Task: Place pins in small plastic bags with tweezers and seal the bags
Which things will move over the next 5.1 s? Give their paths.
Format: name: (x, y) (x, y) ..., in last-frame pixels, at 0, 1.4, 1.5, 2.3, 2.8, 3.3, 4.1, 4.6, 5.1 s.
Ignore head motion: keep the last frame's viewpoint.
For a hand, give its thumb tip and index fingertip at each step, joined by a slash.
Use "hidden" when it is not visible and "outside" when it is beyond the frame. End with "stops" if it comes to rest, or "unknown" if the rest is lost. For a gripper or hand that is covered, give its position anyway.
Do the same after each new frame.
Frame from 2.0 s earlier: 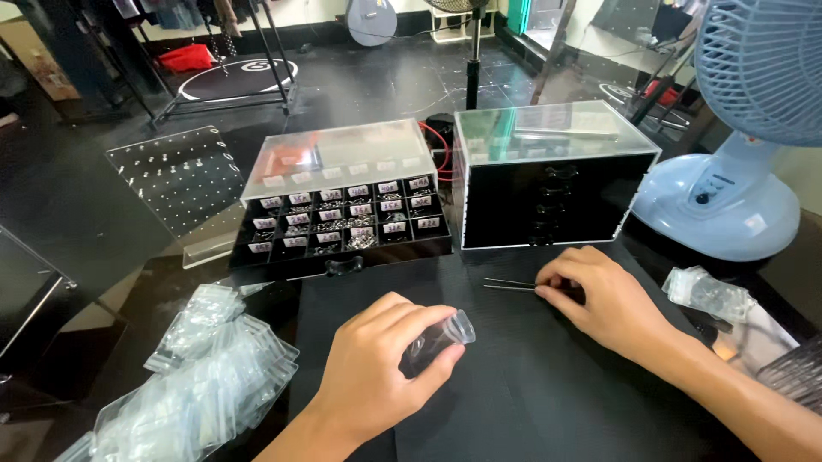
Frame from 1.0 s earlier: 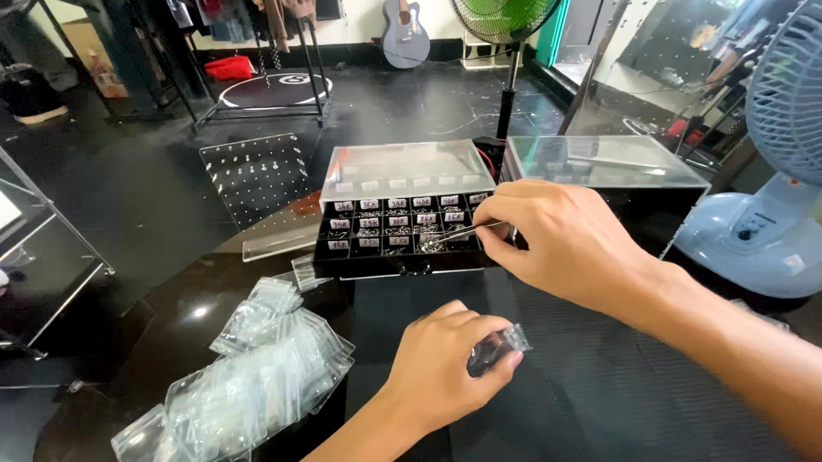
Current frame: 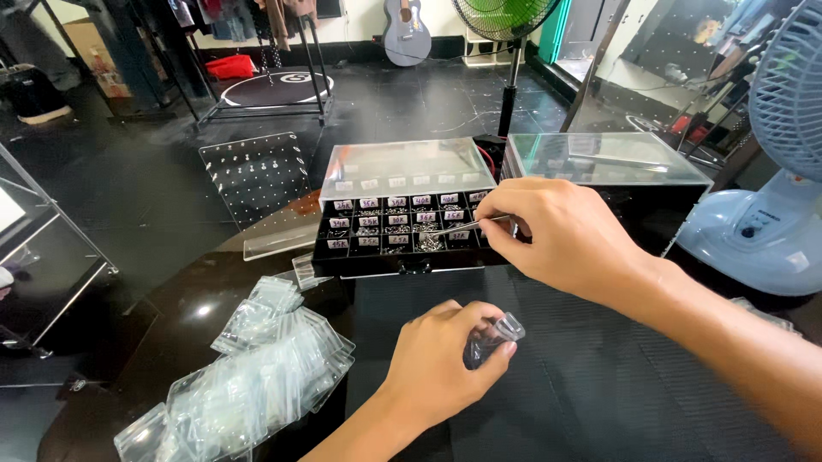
metal tweezers: (478, 225) (571, 289) (581, 282) (590, 311) stops
small clear zip bag: (493, 339) (498, 331) (497, 343) (551, 380) (568, 382) (563, 383) (534, 374) (553, 380) (738, 312)
left hand: (508, 349)/(502, 323) (521, 347)/(492, 328) (521, 344)/(481, 340) (547, 362)/(531, 358) (542, 367)/(539, 370) (542, 364)/(539, 370) (533, 361)/(531, 369) (537, 353)/(535, 366) (509, 352)/(526, 366)
right hand: (492, 224)/(488, 231) (583, 299)/(569, 291) (593, 298)/(579, 290) (555, 355)/(554, 366) (550, 357)/(552, 366) (550, 361)/(550, 367) (549, 357)/(552, 365) (558, 353)/(564, 365) (726, 298)/(734, 310)

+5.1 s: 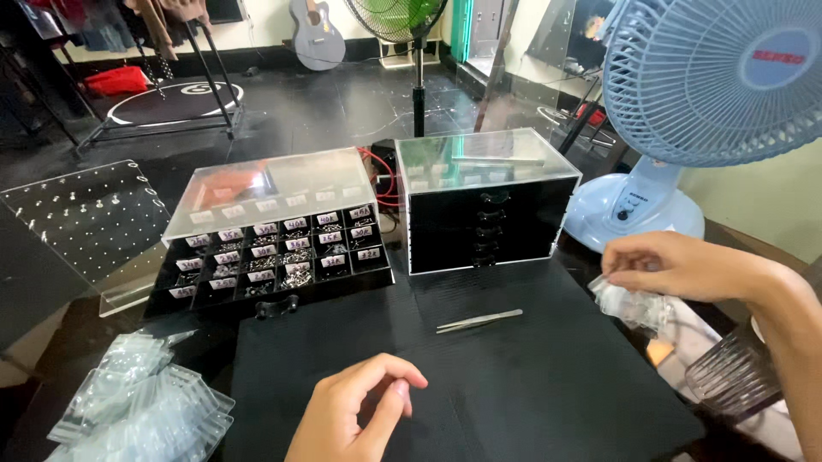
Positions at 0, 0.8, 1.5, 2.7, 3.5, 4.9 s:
small clear zip bag: hidden hidden (116, 353) (445, 414) (438, 452) (403, 377)
left hand: (402, 383)/(423, 393) (118, 337)/(140, 327) (96, 334)/(100, 338) (441, 392)/(458, 378) (436, 407)/(447, 416) (423, 379)/(414, 351)
right hand: (611, 283)/(618, 294) (555, 341)/(568, 343) (534, 358)/(544, 362) (459, 396)/(464, 422) (456, 428)/(470, 442) (496, 322)/(492, 316)

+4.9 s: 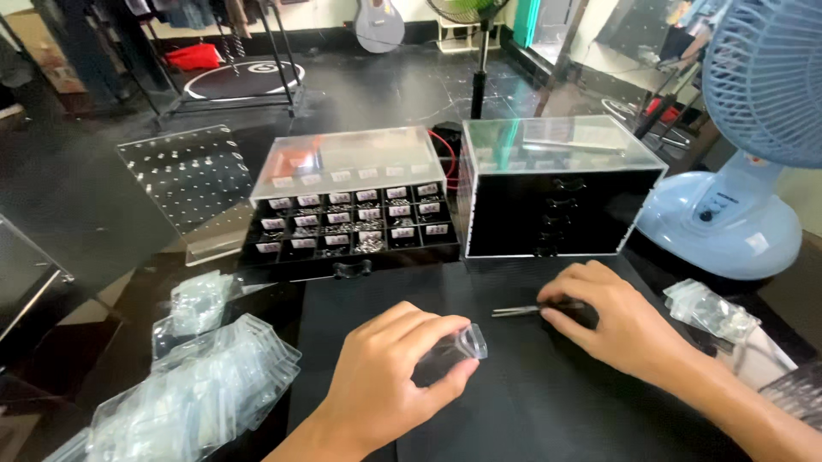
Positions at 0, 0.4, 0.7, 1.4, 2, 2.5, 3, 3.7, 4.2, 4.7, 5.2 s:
metal tweezers: (537, 308) (542, 301) (534, 274) (407, 208) (399, 202) (392, 209) (477, 245) (551, 293) stops
small clear zip bag: (452, 353) (443, 351) (443, 351) (445, 358) (446, 355) (444, 357) (433, 340) (440, 350) (480, 369) (490, 381) (482, 378)
left hand: (472, 358)/(465, 329) (463, 359)/(456, 330) (464, 359)/(456, 334) (465, 367)/(457, 339) (464, 369)/(458, 343) (463, 370)/(456, 341) (455, 352)/(443, 322) (460, 331)/(424, 350) (474, 351)/(457, 360) (480, 359)/(474, 365) (480, 359)/(473, 365)
right hand: (545, 314)/(542, 308) (548, 303)/(548, 304) (555, 282)/(546, 255) (412, 206)/(410, 212) (403, 197)/(412, 212) (396, 200)/(404, 211) (498, 240)/(485, 250) (557, 295)/(548, 289) (489, 343)/(493, 357) (486, 352)/(490, 363) (485, 347)/(489, 364)

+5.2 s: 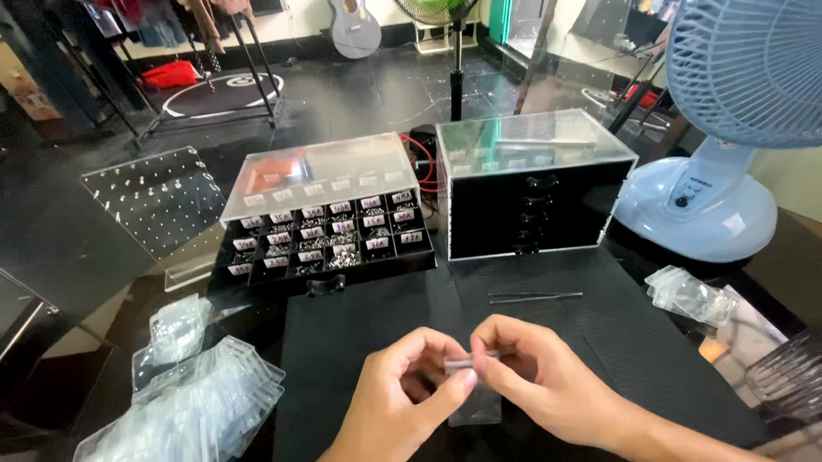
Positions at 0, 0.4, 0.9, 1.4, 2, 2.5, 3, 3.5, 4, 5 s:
small clear zip bag: (473, 390) (474, 389) (495, 372) (674, 299) hidden hidden hidden hidden hidden hidden
small clear zip bag: hidden hidden hidden hidden (178, 334) (131, 376) (469, 373) (480, 409) stops
left hand: (470, 370)/(463, 377) (465, 362)/(465, 365) (465, 363)/(466, 353) (454, 412)/(454, 408) (163, 355)/(158, 336) (166, 391)/(163, 392) (450, 370)/(434, 378) (473, 386)/(478, 389) (480, 396)/(477, 391) (515, 422)/(495, 383)
right hand: (474, 358)/(479, 374) (481, 347)/(487, 365) (507, 334)/(511, 345) (676, 283)/(682, 281) (584, 368)/(601, 366) (538, 395)/(546, 402) (494, 368)/(490, 375) (490, 385)/(483, 405) (492, 398)/(498, 410) (481, 402)/(497, 407)

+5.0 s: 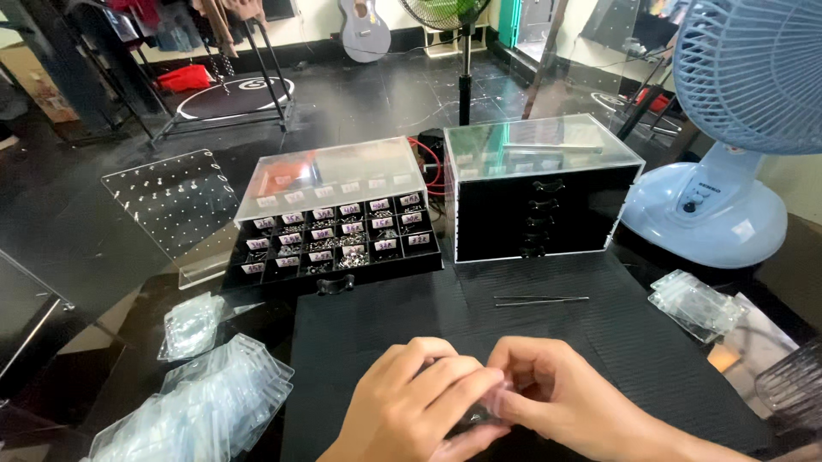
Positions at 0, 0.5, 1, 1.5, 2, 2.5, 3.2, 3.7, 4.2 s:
metal tweezers: (542, 300) (542, 300) (541, 263) (388, 233) (378, 233) (374, 234) (368, 227) (377, 224) (472, 303)
small clear zip bag: (478, 406) (449, 375) (409, 337) (412, 343) (414, 344) (415, 346) (418, 351) (402, 338) (416, 342)
left hand: (510, 410)/(492, 373) (485, 387)/(464, 345) (441, 339)/(424, 319) (444, 346)/(423, 325) (445, 347)/(425, 328) (443, 348)/(425, 330) (445, 351)/(428, 338) (432, 339)/(412, 324) (446, 345)/(428, 330)
right hand: (479, 394)/(495, 399) (518, 328)/(518, 327) (552, 274)/(547, 266) (405, 226)/(412, 227) (393, 226)/(406, 231) (386, 229)/(397, 232) (383, 214)/(407, 228) (400, 214)/(415, 222) (491, 304)/(492, 301)

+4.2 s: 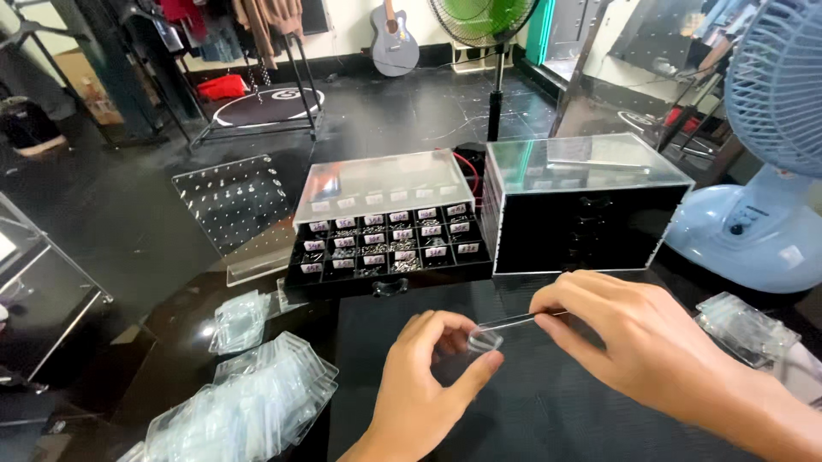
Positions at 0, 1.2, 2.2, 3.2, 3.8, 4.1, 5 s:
metal tweezers: (529, 316) (585, 323) stops
small clear zip bag: (467, 352) (537, 398) (528, 398) (517, 389) (661, 341) (737, 307) hidden
left hand: (498, 357)/(479, 340) (519, 371)/(516, 384) (511, 376)/(509, 384) (508, 363)/(512, 372) (484, 360)/(500, 371) (482, 365)/(497, 375) (235, 317)/(232, 306)
right hand: (544, 318)/(545, 315) (535, 369)/(536, 373) (533, 371)/(533, 379) (536, 363)/(539, 374) (645, 311)/(641, 315) (736, 287)/(738, 293) (627, 389)/(635, 395)

